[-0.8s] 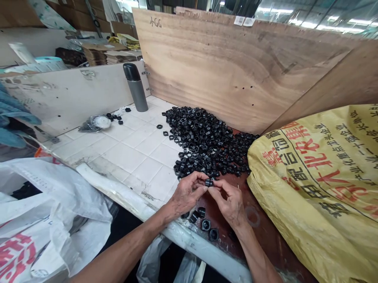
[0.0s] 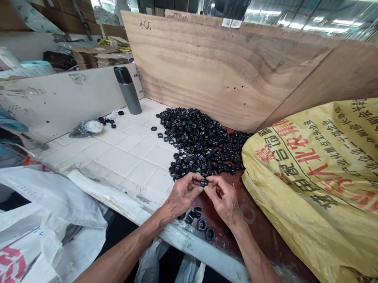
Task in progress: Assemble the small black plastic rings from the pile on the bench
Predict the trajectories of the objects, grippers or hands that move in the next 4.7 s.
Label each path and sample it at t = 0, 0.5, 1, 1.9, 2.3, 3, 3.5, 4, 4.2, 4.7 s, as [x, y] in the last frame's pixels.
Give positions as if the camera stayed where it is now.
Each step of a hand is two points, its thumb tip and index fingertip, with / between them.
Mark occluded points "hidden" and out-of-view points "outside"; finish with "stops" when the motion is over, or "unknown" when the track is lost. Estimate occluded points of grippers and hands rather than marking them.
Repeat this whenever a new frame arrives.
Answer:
black plastic ring assembly: [204, 183] [203, 185] [223, 226] stops
left hand: [204, 188]/[204, 182] [202, 189]/[207, 182] [208, 189]/[210, 179] [204, 185]/[204, 178] [204, 180]/[204, 172] [203, 184]/[204, 175] [204, 187]/[208, 180] [204, 187]/[206, 179] [206, 187]/[208, 180] [204, 185]/[206, 178]
right hand: [208, 185]/[208, 187] [207, 187]/[207, 189] [231, 178]/[230, 170] [214, 182]/[215, 179] [215, 182]/[216, 177] [211, 186]/[210, 182] [211, 183]/[208, 190] [209, 185]/[209, 194] [209, 184]/[210, 185] [209, 187]/[207, 187]

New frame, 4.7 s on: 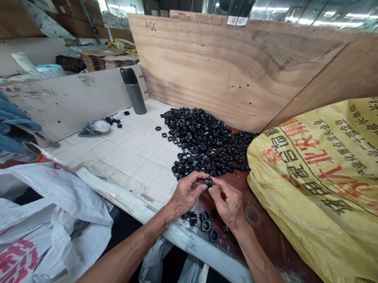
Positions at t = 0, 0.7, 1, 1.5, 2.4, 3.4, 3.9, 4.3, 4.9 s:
black plastic ring assembly: [208, 182] [209, 184] [208, 182] [209, 186] [201, 204] hidden hidden hidden hidden
left hand: [208, 185]/[209, 178] [207, 187]/[211, 180] [207, 185]/[209, 178] [205, 190]/[214, 183] [203, 207]/[206, 205] [203, 188]/[198, 180] [205, 190]/[203, 183] [203, 189]/[203, 183] [202, 192]/[205, 186]
right hand: [213, 187]/[211, 187] [215, 184]/[213, 194] [210, 188]/[212, 192] [212, 182]/[214, 194] [219, 225]/[220, 211] [208, 190]/[207, 184] [207, 188]/[206, 179] [207, 191]/[206, 185] [207, 188]/[207, 191]

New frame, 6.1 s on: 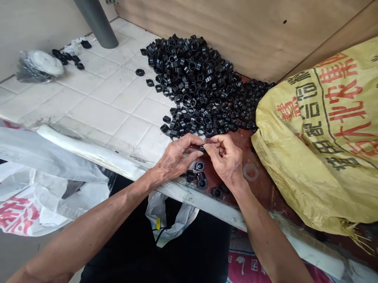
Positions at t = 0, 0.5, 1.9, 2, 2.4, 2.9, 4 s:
black plastic ring assembly: [202, 149] [202, 145] [203, 149] [203, 151] [193, 171] hidden hidden
bunch of black ring assemblies: [200, 178] [200, 178] [200, 178] [200, 178] [200, 178] [209, 183] [175, 205]
left hand: [202, 154]/[204, 146] [200, 150]/[203, 143] [201, 155]/[204, 148] [200, 157]/[204, 149] [190, 174]/[201, 169] [201, 189]/[202, 186] [173, 204]/[176, 203]
right hand: [207, 146]/[209, 146] [208, 146]/[206, 147] [206, 153]/[207, 151] [206, 155]/[207, 152] [225, 187]/[235, 176] [209, 193]/[210, 188] [175, 213]/[172, 202]

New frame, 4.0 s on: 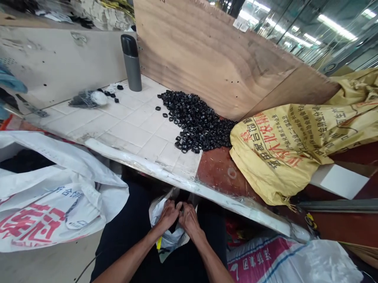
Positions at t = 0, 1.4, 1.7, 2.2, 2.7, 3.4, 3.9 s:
left hand: [181, 203]/[182, 204] [197, 157]/[197, 152] [197, 157]/[198, 153] [202, 154]/[200, 150] [206, 154]/[202, 150] [205, 153]/[204, 148] [205, 155]/[206, 150]
right hand: [182, 212]/[178, 204] [214, 152]/[214, 147] [206, 159]/[204, 152] [210, 153]/[209, 152] [208, 153]/[207, 153] stops

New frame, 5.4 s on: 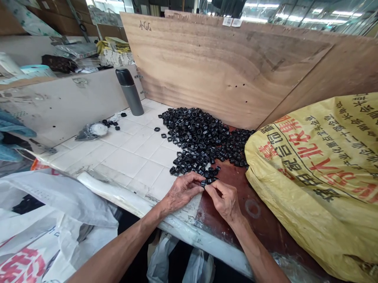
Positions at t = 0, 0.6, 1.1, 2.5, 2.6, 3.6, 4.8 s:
black plastic ring assembly: [203, 183] [205, 184] [204, 193] [210, 226] stops
left hand: [203, 188]/[205, 181] [203, 189]/[206, 181] [201, 197]/[208, 193] [204, 188]/[202, 179] [203, 187]/[201, 177] [203, 188]/[201, 189] [205, 188]/[206, 181]
right hand: [209, 187]/[209, 192] [209, 186]/[208, 188] [206, 192]/[208, 198] [211, 188]/[210, 182] [211, 189]/[210, 183] [207, 189]/[208, 184] [210, 188]/[209, 193]

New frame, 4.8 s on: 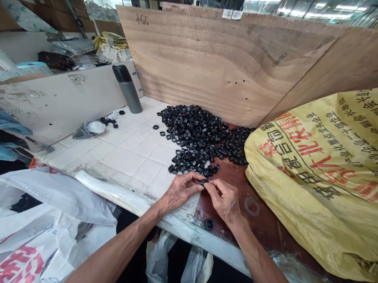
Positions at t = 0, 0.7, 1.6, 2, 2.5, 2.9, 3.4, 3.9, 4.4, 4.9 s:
black plastic ring assembly: [204, 182] [203, 180] [190, 208] [193, 222] stops
black plastic ring: hidden hidden hidden hidden [203, 191] [204, 203] [203, 192] stops
black plastic ring insert: hidden hidden hidden hidden hidden hidden [218, 179] [212, 191] [209, 192] [207, 192]
left hand: [203, 186]/[204, 179] [203, 185]/[204, 178] [186, 208]/[190, 207] [198, 200]/[194, 203] [203, 194]/[204, 190] [207, 210]/[206, 201] [204, 198]/[202, 188] [210, 198]/[204, 187] [211, 199]/[205, 190] [209, 201]/[204, 190]
right hand: [209, 186]/[207, 191] [208, 185]/[205, 182] [220, 178]/[221, 180] [218, 190]/[211, 182] [218, 189]/[217, 190] [223, 179]/[218, 165] [223, 181]/[218, 177] [216, 189]/[211, 184] [211, 193]/[208, 190] [209, 194]/[205, 188]

